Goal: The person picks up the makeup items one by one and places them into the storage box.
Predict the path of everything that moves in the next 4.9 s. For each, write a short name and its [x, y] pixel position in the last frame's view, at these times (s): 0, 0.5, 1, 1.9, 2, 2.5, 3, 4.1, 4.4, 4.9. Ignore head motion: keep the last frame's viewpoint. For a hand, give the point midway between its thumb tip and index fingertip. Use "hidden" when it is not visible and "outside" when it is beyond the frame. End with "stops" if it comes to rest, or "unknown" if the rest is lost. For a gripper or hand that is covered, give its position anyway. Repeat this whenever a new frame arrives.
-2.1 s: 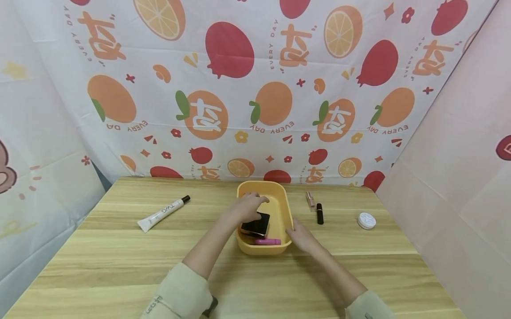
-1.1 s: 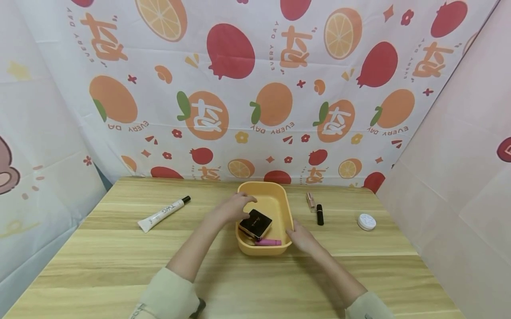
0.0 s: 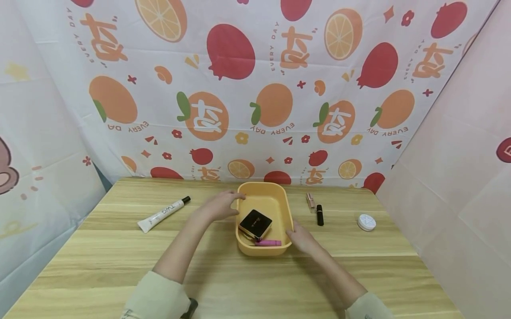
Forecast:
left hand: [229, 207] [225, 206] [220, 205] [207, 205] [205, 205] [195, 206] [186, 206] [165, 204] [162, 206] [156, 209]

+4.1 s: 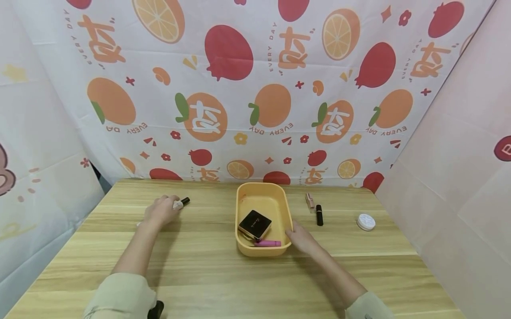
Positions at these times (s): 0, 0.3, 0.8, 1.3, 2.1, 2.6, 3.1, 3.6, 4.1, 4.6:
white tube with black cap: [162, 215] [163, 214] [163, 213] [165, 214] [175, 206] [178, 206] [184, 204] [188, 201] [194, 200] [203, 201]
left hand: [164, 205] [161, 208] [155, 210] [159, 210] [168, 204] [172, 204] [176, 202] [179, 200] [185, 198] [193, 199]

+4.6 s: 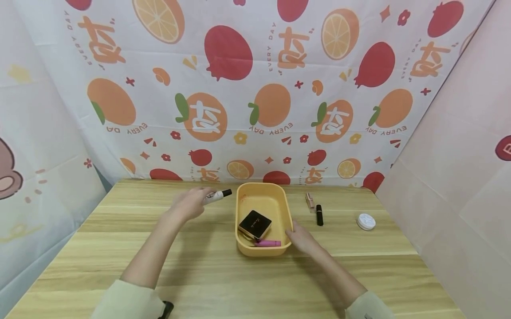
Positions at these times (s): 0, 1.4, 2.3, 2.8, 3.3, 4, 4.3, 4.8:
white tube with black cap: [203, 201] [214, 203] [220, 208] [223, 210] [228, 211] [230, 210] [233, 210] [237, 210]
left hand: [193, 199] [204, 201] [211, 206] [213, 208] [219, 209] [222, 208] [224, 208] [227, 210]

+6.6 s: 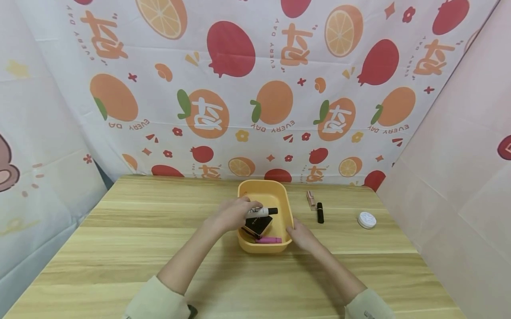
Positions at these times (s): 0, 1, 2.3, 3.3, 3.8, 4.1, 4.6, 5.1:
white tube with black cap: [249, 214] [256, 219] [264, 235] stops
left hand: [240, 214] [246, 220] [249, 215] [234, 209] [227, 211] [227, 212] stops
right hand: [274, 223] [275, 223] [275, 223] [275, 223] [275, 223] [275, 223] [272, 220] [293, 203]

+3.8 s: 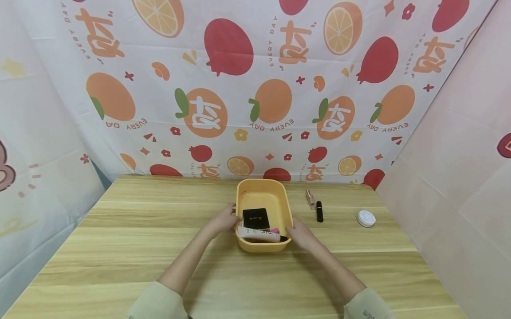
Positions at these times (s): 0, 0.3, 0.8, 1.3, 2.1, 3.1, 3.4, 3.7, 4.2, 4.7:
right hand: [273, 223] [273, 223] [271, 221] [292, 203] [309, 206] [305, 210] stops

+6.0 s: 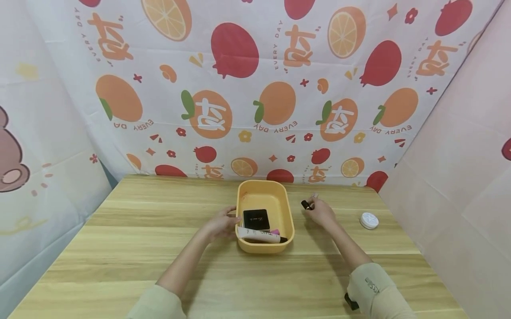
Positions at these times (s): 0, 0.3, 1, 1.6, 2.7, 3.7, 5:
black lipstick: [308, 206] [306, 206] [299, 202] [295, 202] [281, 202] [275, 191] [268, 196]
right hand: [292, 208] [292, 207] [284, 203] [280, 203] [266, 203] [261, 193] [254, 198]

